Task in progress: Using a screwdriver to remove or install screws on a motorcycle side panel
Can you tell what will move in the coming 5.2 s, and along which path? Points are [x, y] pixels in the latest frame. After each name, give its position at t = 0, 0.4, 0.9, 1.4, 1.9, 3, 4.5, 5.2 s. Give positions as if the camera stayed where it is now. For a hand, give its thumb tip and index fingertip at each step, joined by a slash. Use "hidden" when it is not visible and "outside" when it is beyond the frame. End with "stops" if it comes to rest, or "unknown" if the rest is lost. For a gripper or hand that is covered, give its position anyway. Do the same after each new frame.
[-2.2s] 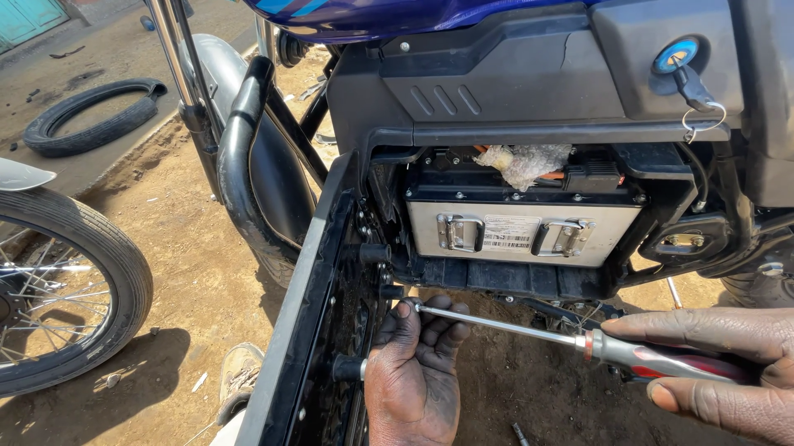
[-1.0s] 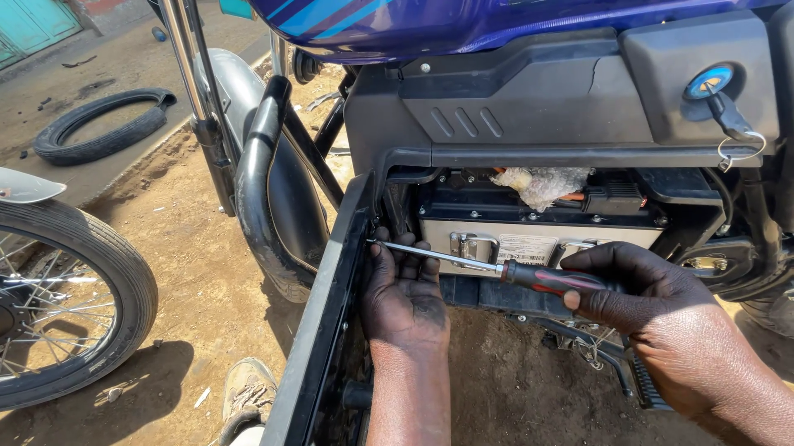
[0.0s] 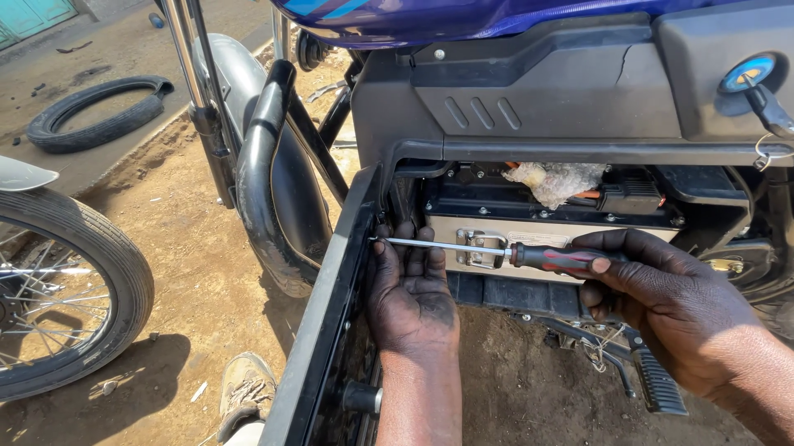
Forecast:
red and black handled screwdriver: [502, 253] [506, 260] [505, 267] [505, 265] [507, 269] [504, 266] stops
black hinged motorcycle side panel: [337, 347] [337, 347] [337, 347] [337, 347] [337, 347] [337, 347] [337, 347] [337, 324]
left hand: [381, 244]/[385, 232] [409, 245]/[389, 223] [428, 244]/[391, 219] [418, 240]/[388, 218] [419, 240]/[393, 220] [428, 240]/[397, 217] [427, 246]/[423, 242] [283, 397]/[279, 290]
right hand: [594, 259]/[577, 254] [611, 231]/[550, 269] [624, 253]/[619, 314] [632, 244]/[625, 324] [629, 310]/[608, 259] [623, 248]/[626, 328] [608, 285]/[590, 292] [577, 307]/[527, 263]

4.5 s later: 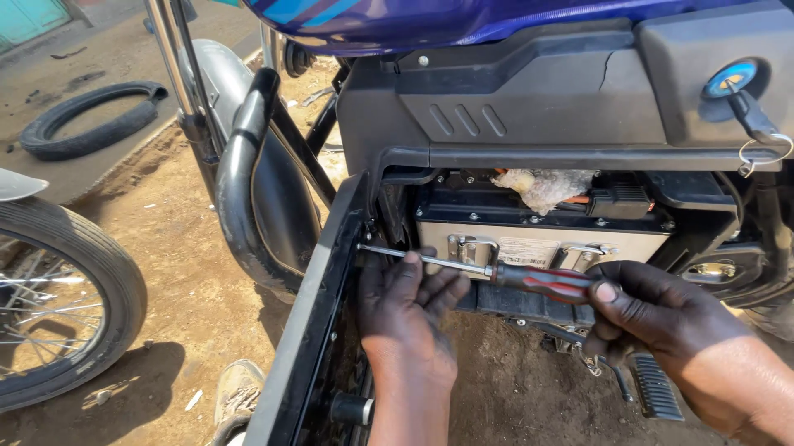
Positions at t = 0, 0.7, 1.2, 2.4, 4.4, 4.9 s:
red and black handled screwdriver: [491, 273] [495, 269] [496, 278] outside hidden hidden
black hinged motorcycle side panel: [323, 353] [332, 327] [335, 325] outside [292, 362] [297, 372]
left hand: [414, 254]/[411, 250] [265, 412]/[264, 301] [148, 386]/[187, 290] outside outside unknown
right hand: [597, 292]/[580, 299] [566, 314]/[514, 271] [557, 330]/[530, 271] outside [425, 434]/[415, 431] outside/[432, 435]

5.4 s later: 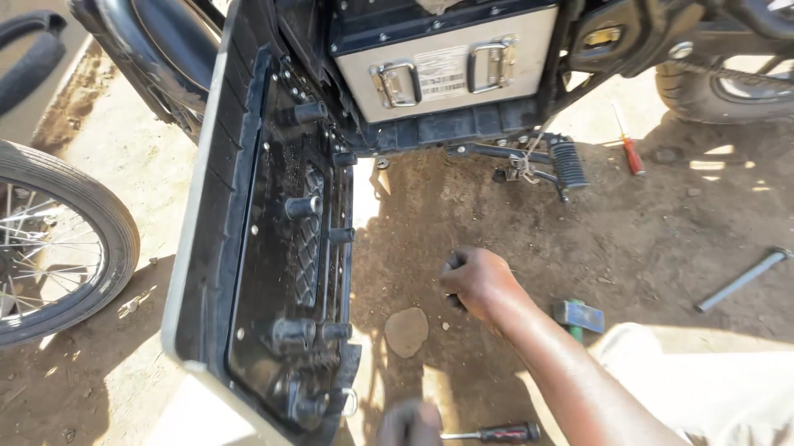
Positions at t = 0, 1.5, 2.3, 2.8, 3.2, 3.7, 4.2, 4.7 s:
red and black handled screwdriver: [479, 435] [476, 443] [449, 301] [445, 291] [469, 278] [440, 340] [421, 359] [402, 360]
left hand: [429, 409]/[435, 417] [435, 357]/[429, 346] [394, 324]/[392, 320] [402, 317]/[399, 311] [440, 310]/[441, 298] [390, 395]/[404, 404] [375, 403]/[384, 404] [354, 362]/[365, 363]
right hand: [452, 283]/[453, 281] [485, 434]/[491, 427] [418, 339]/[432, 328] [420, 319]/[432, 314] [439, 302]/[449, 303] [457, 345]/[465, 340] [443, 367]/[444, 363] [425, 368]/[425, 353]

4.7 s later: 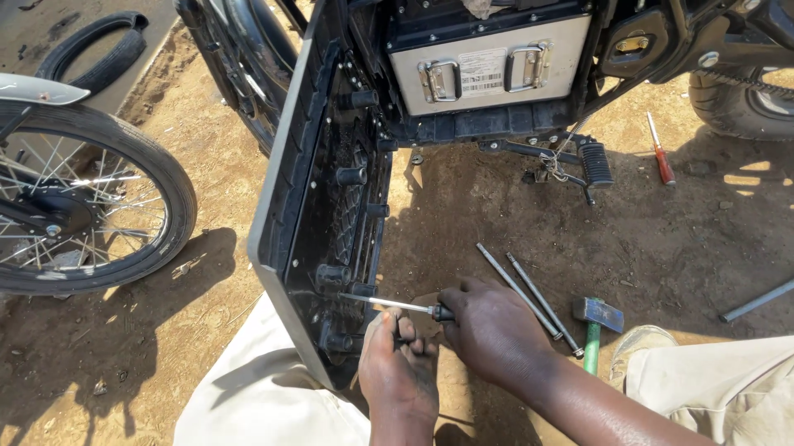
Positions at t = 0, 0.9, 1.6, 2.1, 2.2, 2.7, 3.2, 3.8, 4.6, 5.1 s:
red and black handled screwdriver: [433, 311] [475, 310] [469, 314] [454, 315] [448, 311] [438, 307] stops
small silver screw: hidden [369, 303] [368, 305] [358, 298] [354, 298] [347, 293] stops
left hand: [388, 314]/[398, 316] [364, 307]/[370, 298] [363, 307]/[368, 301] [367, 306]/[369, 306] [369, 306]/[374, 318] [366, 304]/[366, 294] [368, 298]/[387, 302] [398, 287]/[436, 302] [394, 290]/[427, 299] [384, 288]/[415, 296]
right hand: [451, 327]/[451, 315] [497, 330]/[505, 319] [494, 332]/[501, 324] [470, 327]/[484, 329] [464, 323]/[479, 324] [454, 320]/[465, 320] [454, 327]/[468, 311] [484, 343]/[496, 305] [519, 299]/[517, 333] [516, 287]/[508, 352]

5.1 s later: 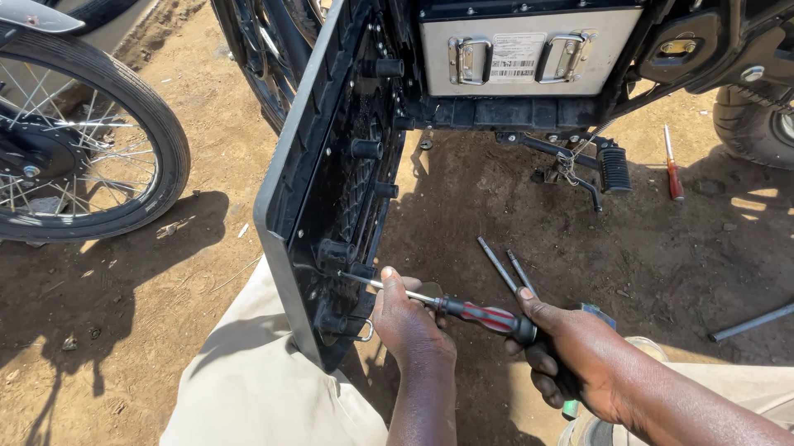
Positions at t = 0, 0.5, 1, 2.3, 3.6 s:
red and black handled screwdriver: [438, 304] [436, 299] [439, 299] [433, 301] [428, 289]
left hand: [384, 273]/[417, 285] [372, 268]/[402, 279] [372, 269]/[401, 276] [372, 273]/[390, 278] [315, 304]/[297, 338]
right hand: [524, 287]/[509, 353] [520, 289]/[518, 338] [505, 344]/[520, 310] [474, 332]/[467, 298] [467, 314]/[428, 295]

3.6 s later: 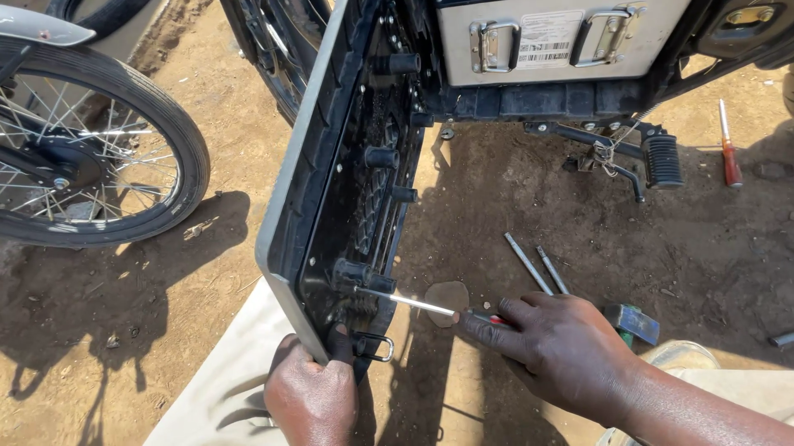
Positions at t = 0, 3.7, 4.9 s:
red and black handled screwdriver: [457, 316] [575, 275] hidden
black hinged motorcycle side panel: [345, 173] [312, 171] [312, 171]
left hand: [339, 326]/[323, 360] [493, 348]/[499, 334] [426, 342]/[429, 352]
right hand: [499, 343]/[457, 323] [620, 299]/[580, 279] unknown

